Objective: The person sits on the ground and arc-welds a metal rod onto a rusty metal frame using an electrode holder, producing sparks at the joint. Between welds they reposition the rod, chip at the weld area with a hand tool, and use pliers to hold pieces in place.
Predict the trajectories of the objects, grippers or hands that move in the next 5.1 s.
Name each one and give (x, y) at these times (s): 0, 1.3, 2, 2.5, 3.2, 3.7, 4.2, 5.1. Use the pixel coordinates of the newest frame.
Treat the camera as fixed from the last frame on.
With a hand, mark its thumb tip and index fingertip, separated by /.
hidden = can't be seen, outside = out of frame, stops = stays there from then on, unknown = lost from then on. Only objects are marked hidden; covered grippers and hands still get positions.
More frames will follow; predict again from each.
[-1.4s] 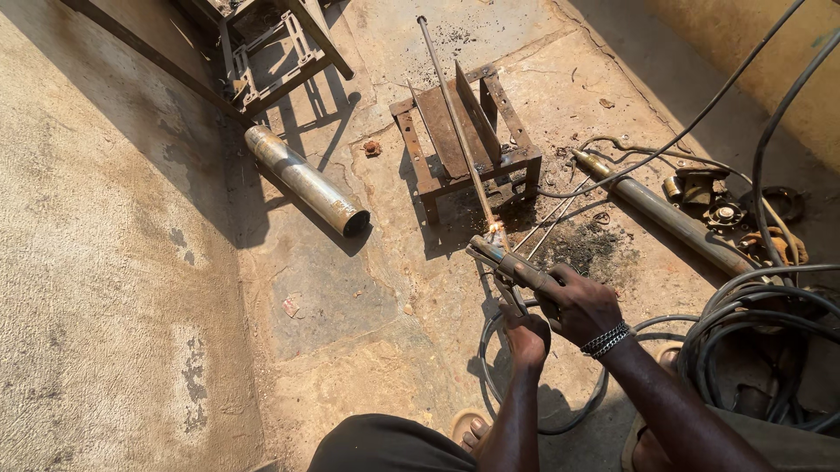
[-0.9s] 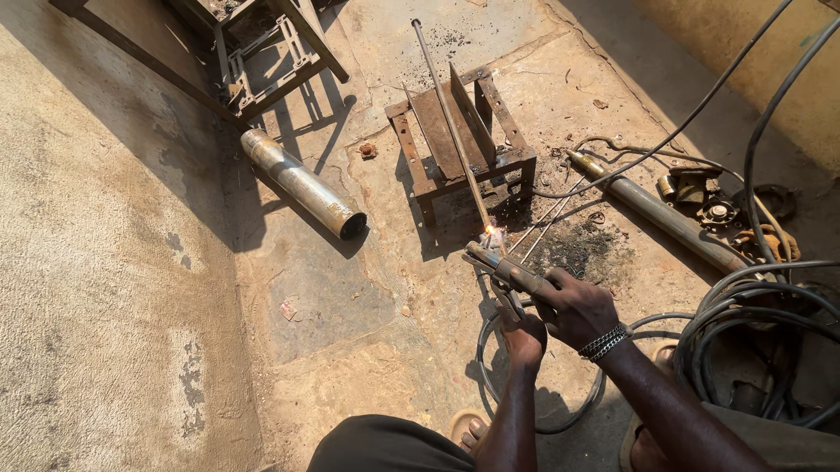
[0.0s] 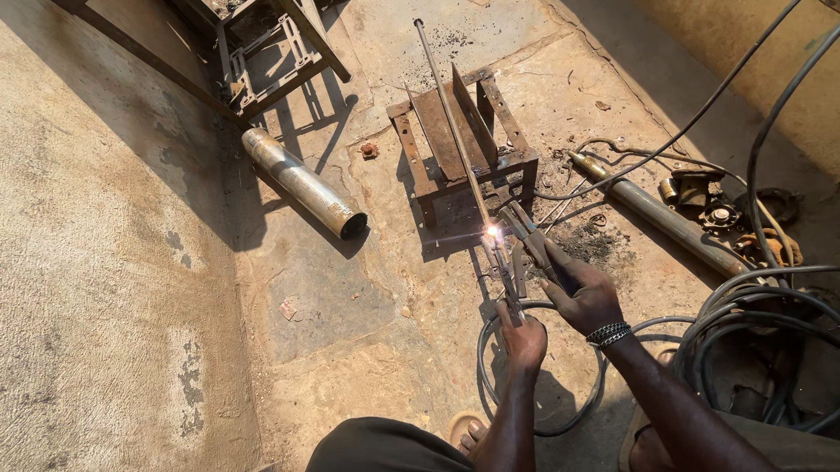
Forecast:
welding electrode holder: (538, 246) (546, 241) (548, 242) (555, 242) (555, 243) (561, 247) stops
right hand: (542, 284)/(551, 241) (545, 276)/(558, 234) (544, 277)/(561, 234) (546, 275)/(566, 232) (550, 281)/(566, 240) (555, 274)/(574, 237) stops

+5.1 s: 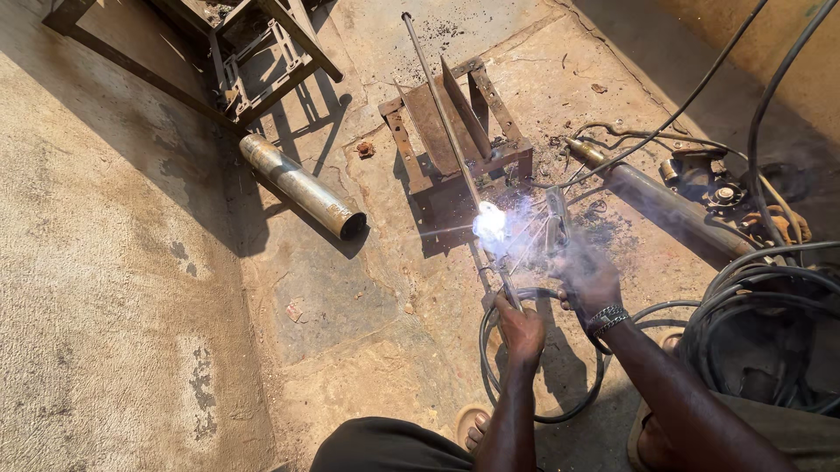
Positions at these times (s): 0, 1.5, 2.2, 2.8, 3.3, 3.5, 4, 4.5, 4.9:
welding electrode holder: (564, 239) (571, 235) (585, 219) (587, 216) (591, 217) (591, 216) (611, 214) (625, 220) (634, 226)
red-handled pliers: (508, 285) (507, 282) (507, 285) (506, 288) (506, 285) (505, 287) (470, 316) hidden hidden
left hand: (526, 303)/(503, 286) (525, 306)/(500, 292) (535, 297)/(524, 301) (527, 287)/(504, 291) (526, 286)/(503, 290) (526, 287)/(505, 290) (488, 311)/(482, 320) (423, 245)/(413, 243) (481, 186)/(462, 194)
right hand: (559, 266)/(576, 230) (569, 260)/(585, 222) (584, 246)/(595, 211) (586, 246)/(598, 210) (589, 244)/(601, 210) (590, 245)/(603, 211) (610, 234)/(625, 202) (620, 242)/(635, 211) (630, 243)/(637, 215)

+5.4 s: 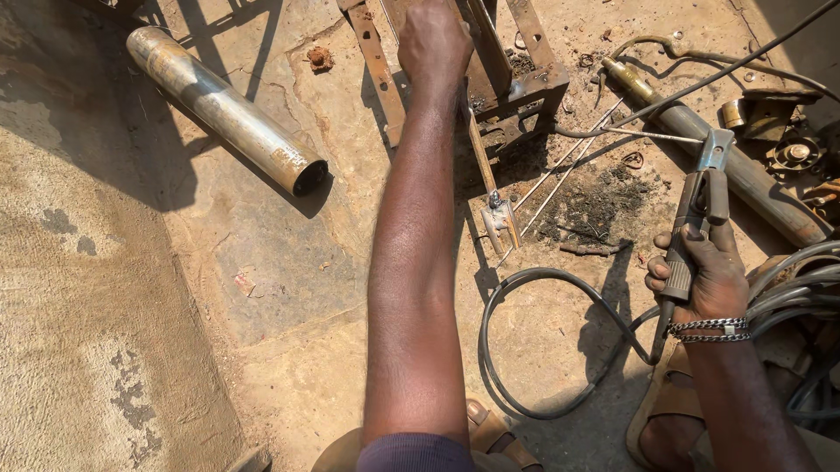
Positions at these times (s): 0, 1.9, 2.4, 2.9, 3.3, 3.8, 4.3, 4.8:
welding electrode holder: (698, 207) (679, 215) (673, 214) (658, 200) (576, 199) (547, 196) (538, 196) (536, 198)
long metal rod with forked end: (470, 125) hidden hidden (462, 127) (440, 44) stops
right hand: (691, 231)/(693, 210) (671, 247)/(677, 213) (668, 247)/(667, 220) (640, 240)/(676, 183) (576, 260)/(604, 194) (549, 246)/(564, 191) (543, 244)/(555, 190) (543, 245)/(555, 192)

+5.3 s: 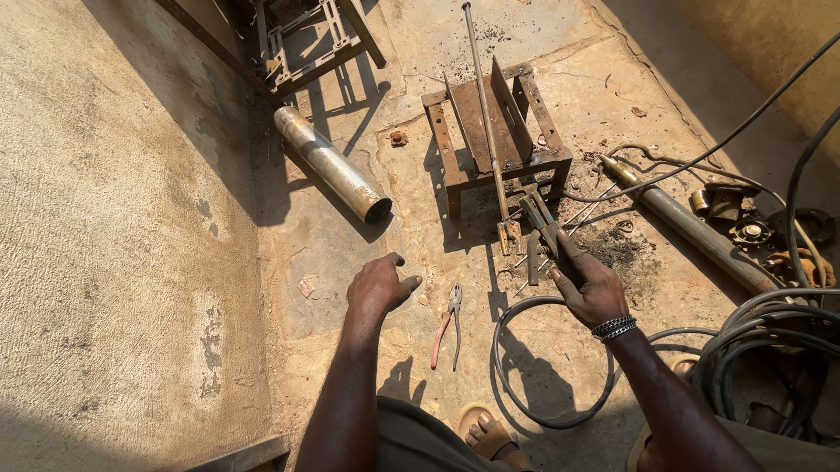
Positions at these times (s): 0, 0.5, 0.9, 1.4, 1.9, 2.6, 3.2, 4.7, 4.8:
welding electrode holder: (549, 235) (547, 236) (547, 236) (563, 229) (583, 222) (591, 212) (593, 218) (553, 233) (553, 232)
red-handled pliers: (450, 324) (450, 324) (450, 324) (450, 324) (453, 315) (502, 309) (513, 283) stops
left hand: (421, 283)/(397, 264) (420, 284)/(398, 264) (421, 283)/(398, 264) (426, 306)/(407, 293) (461, 349)/(450, 340) (513, 351)/(515, 309) (529, 328)/(528, 293) (530, 312)/(510, 287) (530, 310)/(510, 286)
right hand: (553, 274)/(564, 233) (552, 275)/(562, 235) (552, 276)/(562, 236) (561, 266)/(578, 223) (579, 263)/(602, 220) (582, 251)/(607, 209) (585, 257)/(607, 213) (554, 270)/(567, 225) (554, 269)/(567, 226)

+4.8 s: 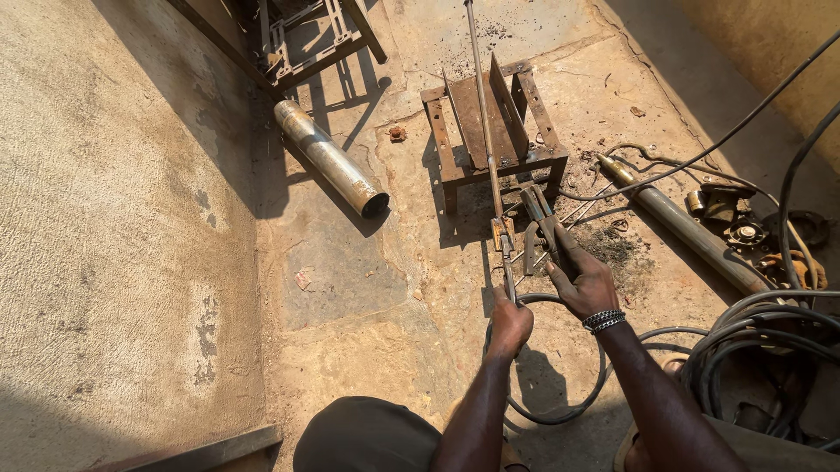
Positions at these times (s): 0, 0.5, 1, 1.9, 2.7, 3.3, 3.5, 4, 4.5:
welding electrode holder: (547, 229) (548, 233) (549, 233) (547, 233) (552, 230) (587, 155) (572, 155) (580, 155) (567, 172)
right hand: (547, 266)/(561, 223) (547, 270)/(561, 227) (547, 269)/(563, 227) (547, 271)/(559, 229) (551, 268)/(567, 224) (572, 184)/(601, 142) (558, 182)/(581, 135) (565, 182)/(595, 138) (548, 197)/(576, 152)

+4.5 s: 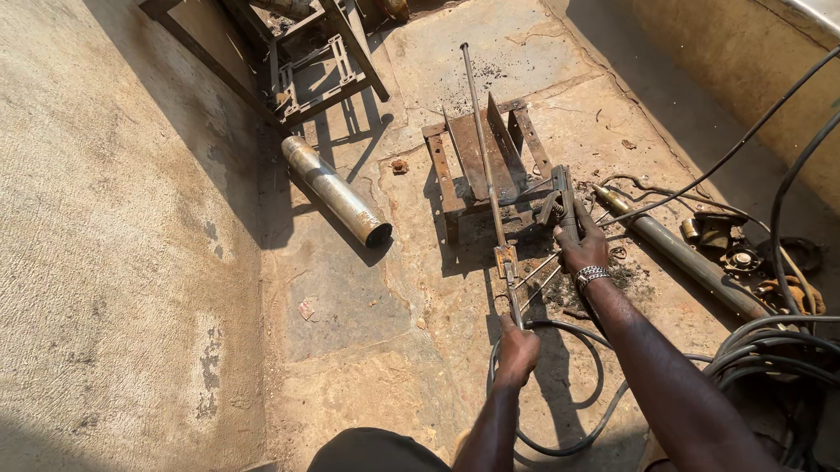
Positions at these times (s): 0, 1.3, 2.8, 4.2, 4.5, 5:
welding electrode holder: (564, 202) (567, 194) (553, 256) (556, 256) (555, 256) (549, 257)
right hand: (548, 226)/(572, 183) (556, 222)/(576, 175) (558, 291)/(567, 247) stops

